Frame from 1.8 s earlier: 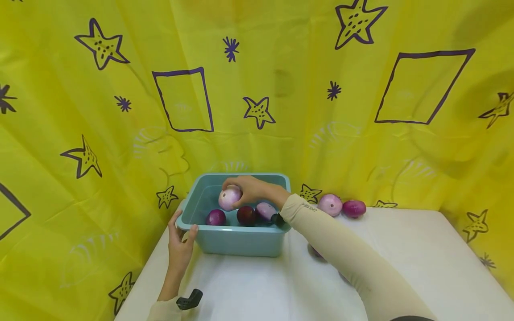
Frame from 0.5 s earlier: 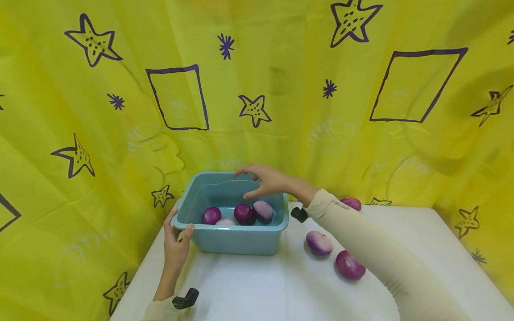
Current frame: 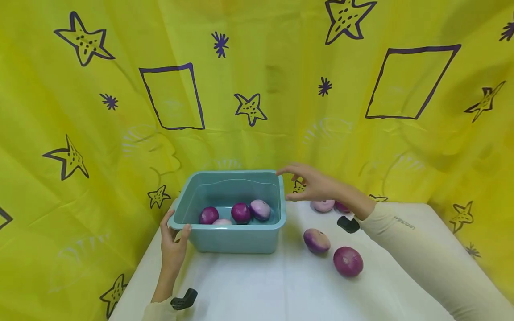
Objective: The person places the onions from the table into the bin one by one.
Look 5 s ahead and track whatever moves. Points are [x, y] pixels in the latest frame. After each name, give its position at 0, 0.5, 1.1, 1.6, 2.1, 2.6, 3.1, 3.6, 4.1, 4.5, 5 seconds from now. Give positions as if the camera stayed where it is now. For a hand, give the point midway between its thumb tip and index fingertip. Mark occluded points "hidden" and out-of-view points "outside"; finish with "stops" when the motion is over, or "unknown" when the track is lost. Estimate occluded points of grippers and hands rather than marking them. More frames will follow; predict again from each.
round purple onion: [348, 261] [348, 261] [348, 261] [349, 261] [348, 260] [348, 260] [351, 250] [354, 210] [348, 175] [344, 166] [329, 164]
right hand: [285, 187] [331, 208] [346, 242] [351, 260] [351, 259] [350, 259] [352, 249] [355, 210] [351, 175] [345, 166] [331, 164]

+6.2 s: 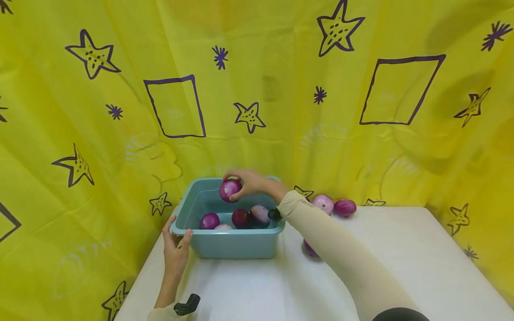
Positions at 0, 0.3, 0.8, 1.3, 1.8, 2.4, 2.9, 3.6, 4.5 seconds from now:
round purple onion: [230, 190] [229, 195] [229, 219] stops
right hand: [230, 191] [228, 196] [225, 195] [232, 189] [268, 179] [313, 181] [335, 193] [347, 205] [350, 205]

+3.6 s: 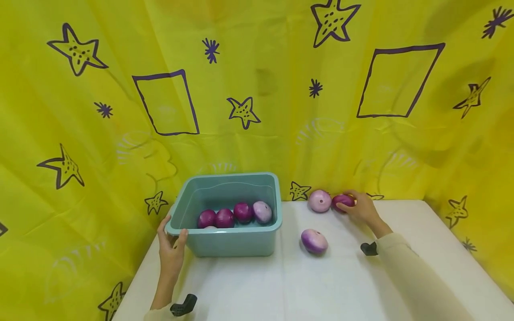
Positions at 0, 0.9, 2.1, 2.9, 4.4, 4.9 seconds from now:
dark magenta onion: [343, 202] [344, 203] [350, 190] [346, 168] [238, 179] [252, 224]
right hand: [345, 200] [348, 200] [352, 190] [349, 169] [237, 181] [232, 184]

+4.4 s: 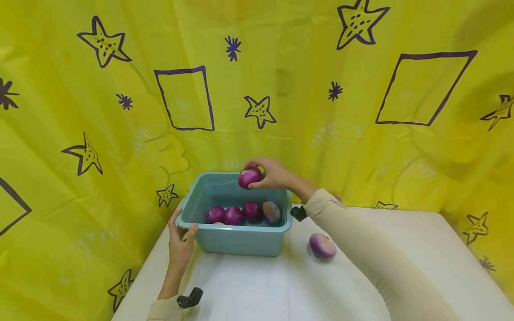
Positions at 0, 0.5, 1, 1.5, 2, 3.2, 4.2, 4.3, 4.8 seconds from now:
dark magenta onion: [251, 178] [263, 225] stops
purple and white onion: [323, 246] [323, 246] [323, 246] [323, 246] [323, 246] [323, 245] [322, 246] [322, 245] [334, 214]
right hand: [250, 180] [244, 183] [243, 181] [271, 178] [308, 190] [325, 240] [323, 245] [324, 243] [335, 215]

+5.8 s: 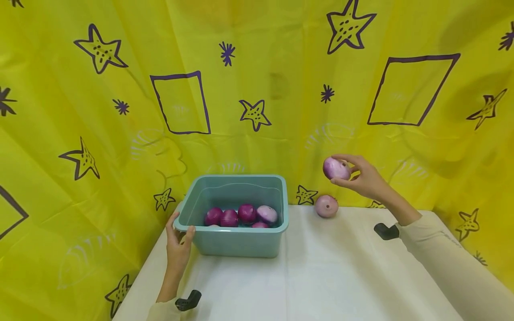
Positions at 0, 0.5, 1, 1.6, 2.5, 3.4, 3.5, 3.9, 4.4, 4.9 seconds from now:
purple and white onion: [337, 169] [322, 169] [276, 174] [244, 183] hidden hidden hidden hidden hidden hidden
right hand: [337, 171] [321, 171] [274, 176] [242, 187] [237, 187] [276, 177] [286, 177] [313, 181] [321, 191] [327, 206]

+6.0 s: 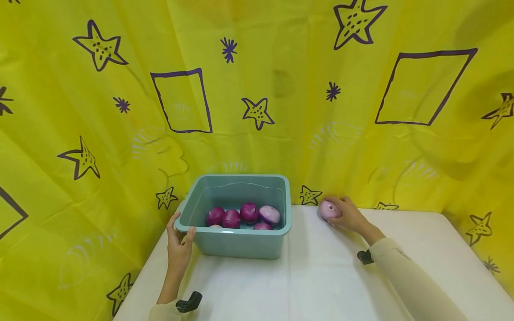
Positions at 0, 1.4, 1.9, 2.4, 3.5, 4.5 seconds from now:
pale pink onion with dark root spot: [331, 210] [348, 182] [343, 180] [306, 175] [242, 184] [241, 209]
right hand: [330, 211] [348, 185] [344, 183] [306, 178] [241, 186] [236, 189]

